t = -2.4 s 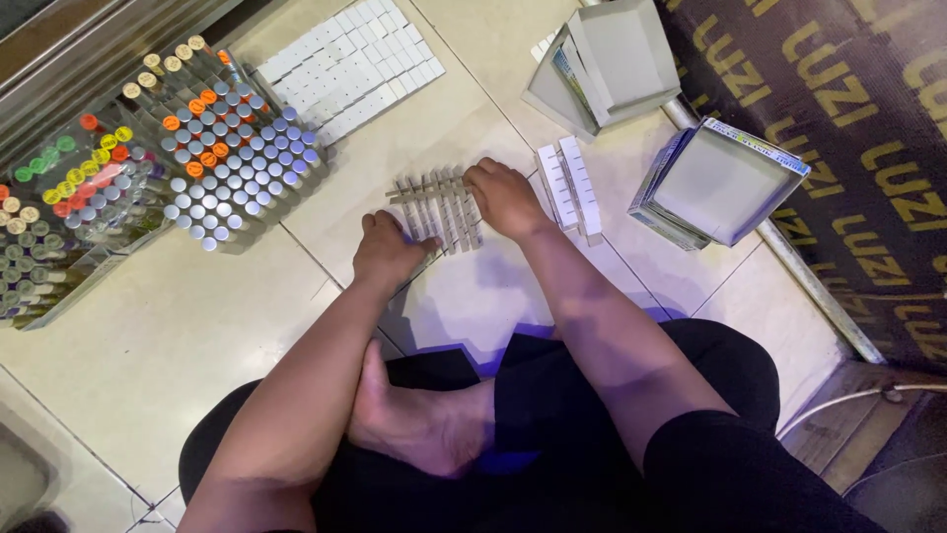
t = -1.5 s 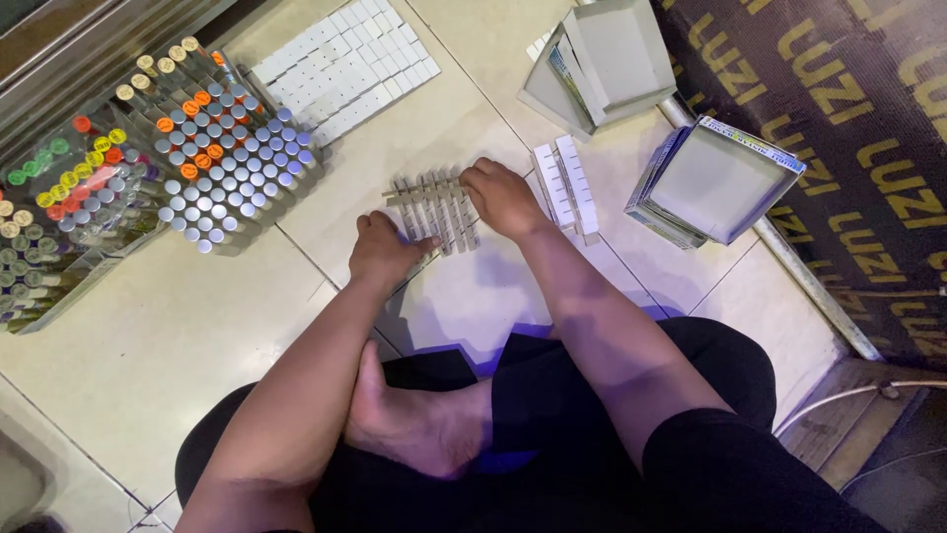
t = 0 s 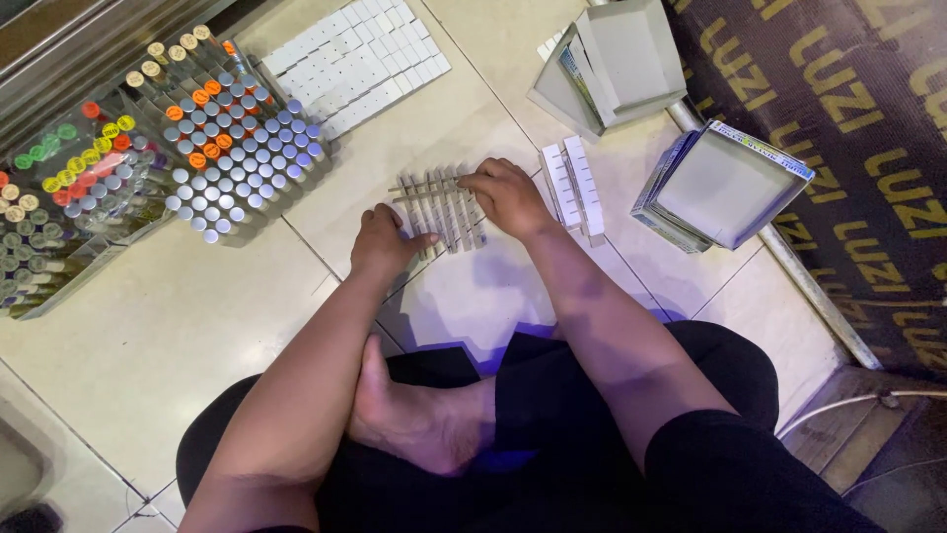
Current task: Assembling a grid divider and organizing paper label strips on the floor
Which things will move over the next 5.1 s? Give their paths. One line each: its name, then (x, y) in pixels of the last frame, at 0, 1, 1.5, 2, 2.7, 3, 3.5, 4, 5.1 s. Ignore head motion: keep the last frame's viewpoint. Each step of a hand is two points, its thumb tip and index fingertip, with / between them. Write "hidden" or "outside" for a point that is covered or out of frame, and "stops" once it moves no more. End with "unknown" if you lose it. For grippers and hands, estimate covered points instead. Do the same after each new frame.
slotted cardboard strip: (562, 185) (562, 185) (562, 185) (562, 185) (564, 190) (558, 183) (510, 160) (432, 187) (438, 200)
left hand: (439, 238)/(398, 227) (429, 236)/(399, 229) (429, 236)/(396, 225) (414, 222)/(388, 224) (393, 248)/(379, 256) (398, 257)/(381, 265) (414, 224)/(398, 214) (395, 201)/(391, 193) (424, 243)/(403, 240)
right hand: (478, 187)/(463, 186) (478, 188)/(461, 189) (478, 189)/(465, 187) (576, 167)/(579, 163) (569, 200)/(581, 190) (562, 204)/(579, 194) (539, 165)/(532, 163) (478, 187)/(476, 175) (478, 192)/(475, 188)

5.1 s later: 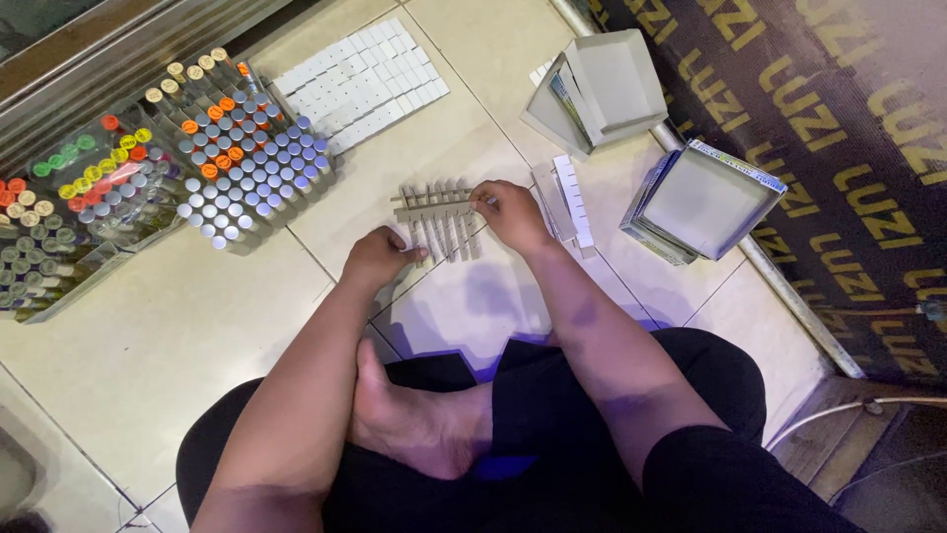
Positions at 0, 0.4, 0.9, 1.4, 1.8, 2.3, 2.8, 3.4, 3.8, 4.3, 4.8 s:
right hand: (474, 204)/(471, 201) (475, 202)/(472, 199) (477, 202)/(472, 198) (476, 204)/(469, 200) (473, 203)/(467, 202) (475, 207)/(468, 203) (474, 213)/(469, 210) (472, 213)/(466, 210) (470, 215)/(463, 214) (529, 177)/(526, 176) (567, 211)/(581, 207)

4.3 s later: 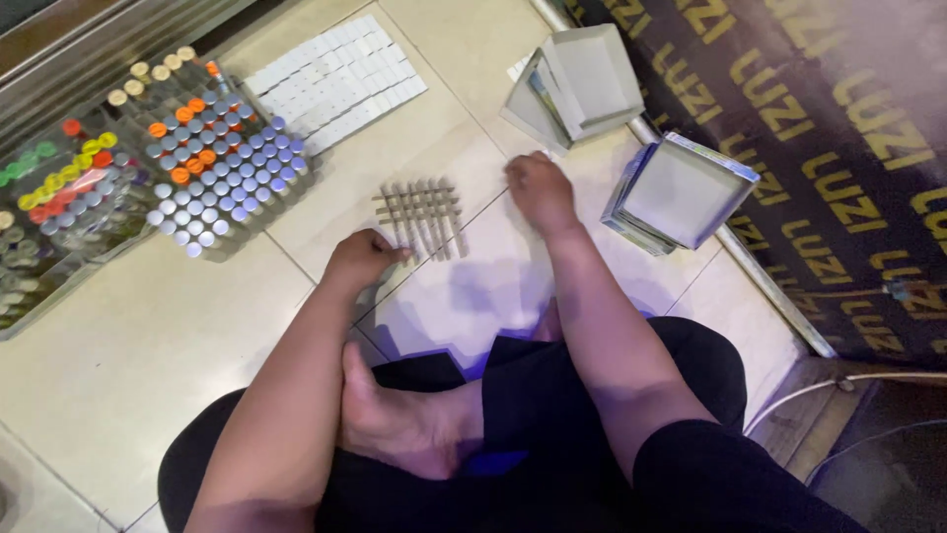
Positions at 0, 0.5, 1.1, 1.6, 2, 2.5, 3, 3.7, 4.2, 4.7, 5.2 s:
slotted cardboard strip: (552, 189) (550, 182) (547, 181) (555, 172) (476, 178) (427, 210) (426, 222) stops
left hand: (411, 253)/(389, 256) (400, 239)/(387, 244) (397, 242)/(386, 245) (399, 241)/(387, 247) (403, 226)/(393, 220) (391, 221)/(386, 211) (398, 244)/(373, 233) (413, 261)/(391, 259) stops
right hand: (510, 174)/(507, 173) (548, 206)/(562, 201) (554, 203)/(561, 198) (565, 190)/(570, 186) (508, 184)/(502, 184) (466, 213)/(463, 200) (470, 222)/(466, 213) stops

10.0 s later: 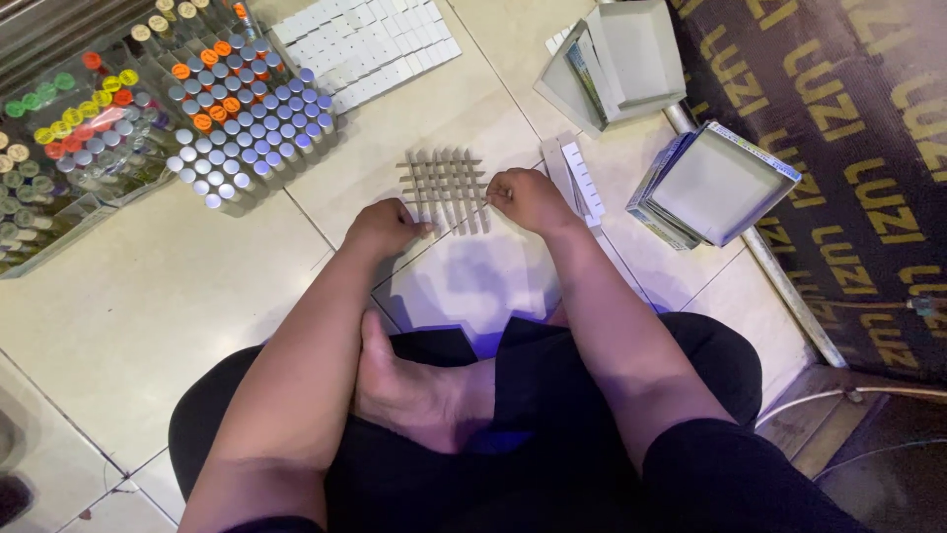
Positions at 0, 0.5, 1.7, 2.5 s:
slotted cardboard strip: (558, 176) (557, 172) (479, 168) (463, 194)
left hand: (431, 228)/(411, 231) (425, 220)/(407, 220) (455, 213)/(443, 205) (421, 210)/(417, 208)
right hand: (490, 199)/(492, 196) (554, 194)/(574, 187) (458, 179)/(469, 181) (499, 180)/(500, 169)

